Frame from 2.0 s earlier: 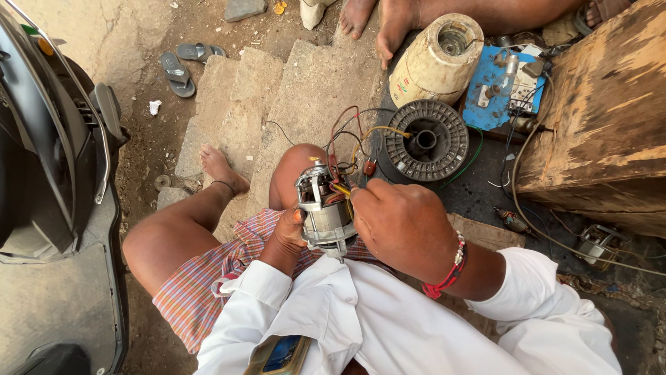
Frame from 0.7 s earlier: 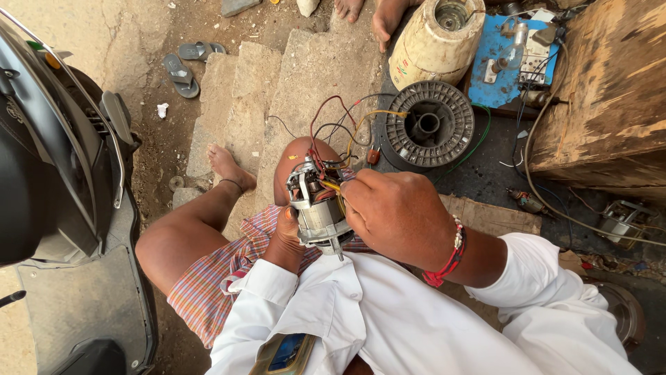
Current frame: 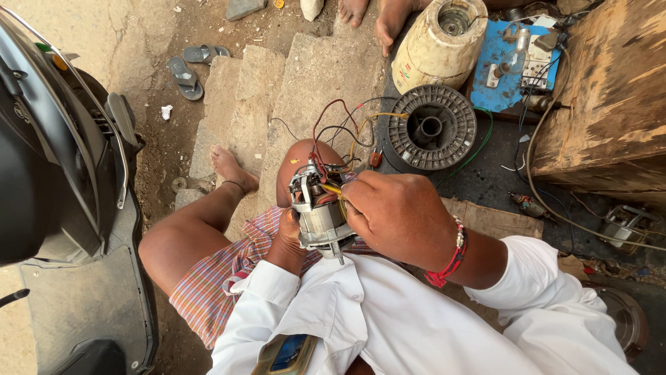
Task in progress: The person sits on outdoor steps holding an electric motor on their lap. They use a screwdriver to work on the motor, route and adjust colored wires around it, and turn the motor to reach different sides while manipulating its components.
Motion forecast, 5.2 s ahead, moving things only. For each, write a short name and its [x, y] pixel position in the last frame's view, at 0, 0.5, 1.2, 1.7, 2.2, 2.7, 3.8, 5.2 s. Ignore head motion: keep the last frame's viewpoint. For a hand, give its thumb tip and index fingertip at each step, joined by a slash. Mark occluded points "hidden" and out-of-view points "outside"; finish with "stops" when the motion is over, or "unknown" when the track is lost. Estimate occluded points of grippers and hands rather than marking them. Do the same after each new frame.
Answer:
yellow-handled screwdriver: [336, 190] [340, 188] [344, 190] [343, 188] [348, 188] [350, 188] [354, 196] [352, 197]
right hand: [347, 207]/[352, 201] [347, 204]/[360, 201] [349, 198]/[351, 190] [348, 202]/[359, 196] [352, 196]/[354, 187] [352, 196]/[356, 185] [357, 204]/[359, 190] [360, 205]/[358, 194]

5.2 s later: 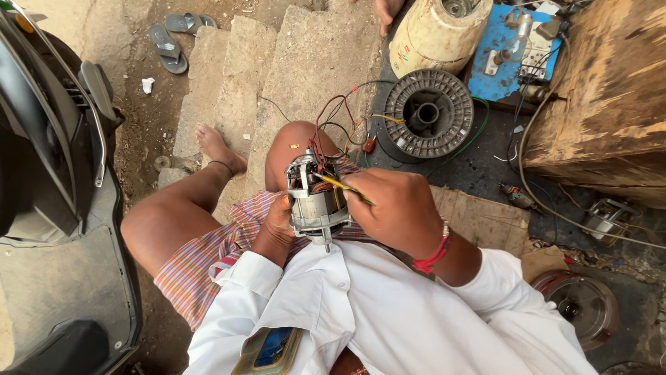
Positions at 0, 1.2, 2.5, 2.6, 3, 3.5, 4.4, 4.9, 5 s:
yellow-handled screwdriver: [340, 184] [331, 185] [329, 188] [326, 187] [315, 190] [319, 191] [311, 186] [318, 185] [322, 182]
right hand: [349, 193]/[347, 182] [332, 192]/[335, 185] [333, 192]/[334, 190] [330, 194]/[333, 191] [309, 198]/[310, 191] [327, 202]/[335, 198] [318, 200]/[332, 200] [325, 193]/[330, 190] [325, 188]/[326, 185]

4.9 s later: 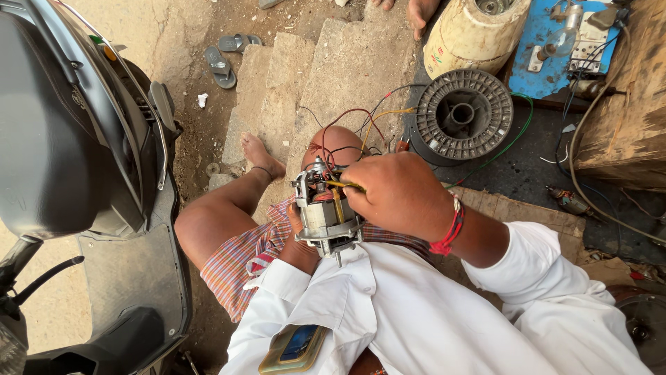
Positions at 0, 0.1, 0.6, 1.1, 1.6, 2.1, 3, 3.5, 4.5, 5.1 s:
electric motor with colored wires: hidden hidden hidden hidden hidden [336, 204] [388, 171] [387, 160] [366, 162] [375, 163]
yellow-handled screwdriver: [343, 184] [348, 182] [349, 181] [346, 187] [347, 185] [360, 178] [444, 169] [433, 162] [421, 157] [385, 167]
right hand: [350, 192]/[354, 189] [350, 188]/[352, 184] [349, 184]/[350, 177] [349, 196]/[348, 187] [351, 190]/[350, 182] [363, 183]/[360, 173] [428, 180]/[431, 172] [417, 169]/[417, 159] [422, 162]/[423, 153] [394, 179]/[394, 161]

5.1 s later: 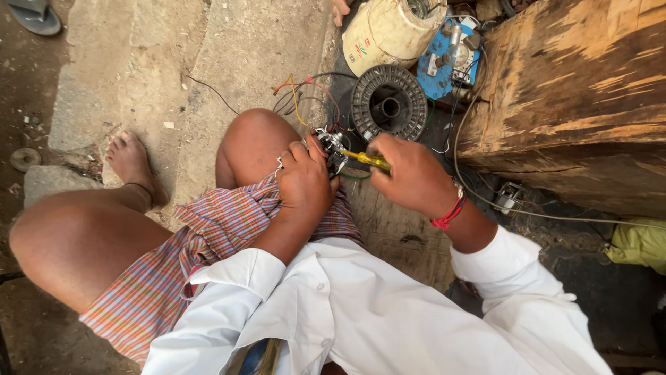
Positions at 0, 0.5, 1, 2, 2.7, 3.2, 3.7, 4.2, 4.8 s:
yellow-handled screwdriver: [364, 158] [354, 143] [357, 132] [354, 159] [355, 170] [356, 169] [341, 153] [339, 146] [347, 147]
right hand: [374, 170]/[374, 152] [360, 150]/[355, 137] [352, 145]/[352, 126] [351, 172]/[355, 154] [355, 186]/[359, 169] [361, 182]/[356, 165] [342, 165]/[340, 148] [338, 157]/[336, 142] [348, 159]/[344, 143]

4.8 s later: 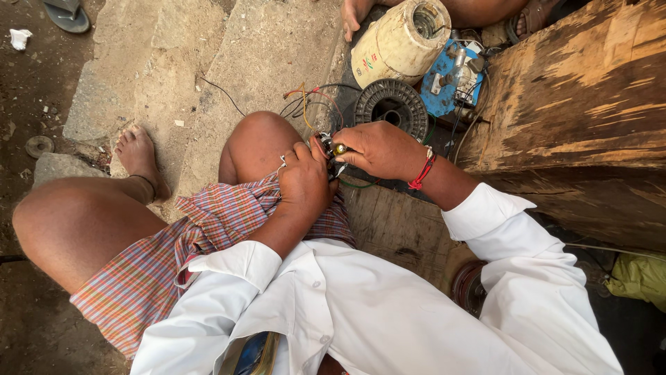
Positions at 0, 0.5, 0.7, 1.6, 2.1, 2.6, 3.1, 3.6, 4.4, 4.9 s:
electric motor with colored wires: [326, 157] [325, 157] [324, 156] [316, 156] [314, 155] [317, 155] [317, 155] [318, 155] [297, 150] [311, 151]
yellow-handled screwdriver: [339, 150] [340, 153] [341, 151] [390, 204] [389, 206] [356, 176] [334, 169] [329, 167] [369, 179] [388, 185]
left hand: [336, 184]/[309, 135] [336, 184]/[307, 135] [335, 184]/[305, 135] [327, 179]/[293, 137] [324, 178]/[294, 138] [329, 180]/[292, 136] [329, 180]/[295, 137] [328, 174]/[298, 138] [309, 146]/[281, 122] [296, 132]/[311, 135]
right hand: [339, 161]/[337, 146] [341, 165]/[337, 147] [342, 163]/[338, 147] [380, 204]/[390, 204] [381, 200]/[388, 201] [356, 187]/[368, 172] [330, 180]/[341, 170] [325, 177]/[336, 166] [380, 190]/[383, 180] [387, 194]/[391, 179]

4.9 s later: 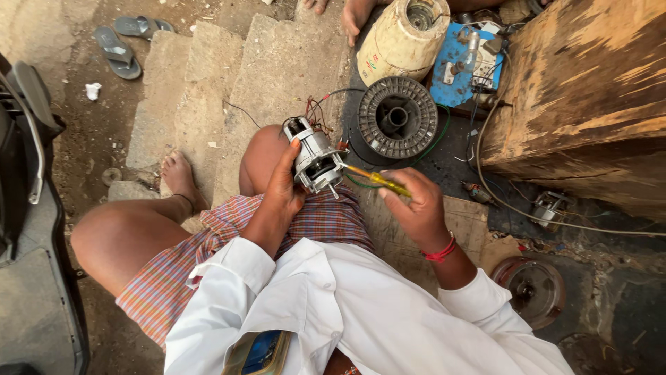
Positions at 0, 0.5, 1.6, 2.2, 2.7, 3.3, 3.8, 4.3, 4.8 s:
electric motor with colored wires: [313, 156] [322, 154] [324, 154] [323, 144] [317, 140] [312, 139] [303, 142] stops
yellow-handled screwdriver: [382, 181] [363, 180] [360, 184] [368, 188] [364, 183] [362, 185] [351, 177] [342, 182] [345, 181]
left hand: [295, 140]/[314, 141] [310, 140]/[323, 140] [316, 140]/[316, 143] [335, 153]/[302, 123] [325, 148]/[296, 123] [320, 151]/[289, 120] [298, 145]/[285, 128] [289, 143]/[279, 124] [290, 145]/[282, 127]
right hand: [382, 191]/[384, 175] [367, 188]/[371, 178] [366, 195]/[369, 188] [366, 197]/[370, 195] [358, 191]/[366, 183] [368, 175]/[363, 185] [345, 182]/[354, 182] [345, 174]/[341, 187] [335, 184]/[344, 181]

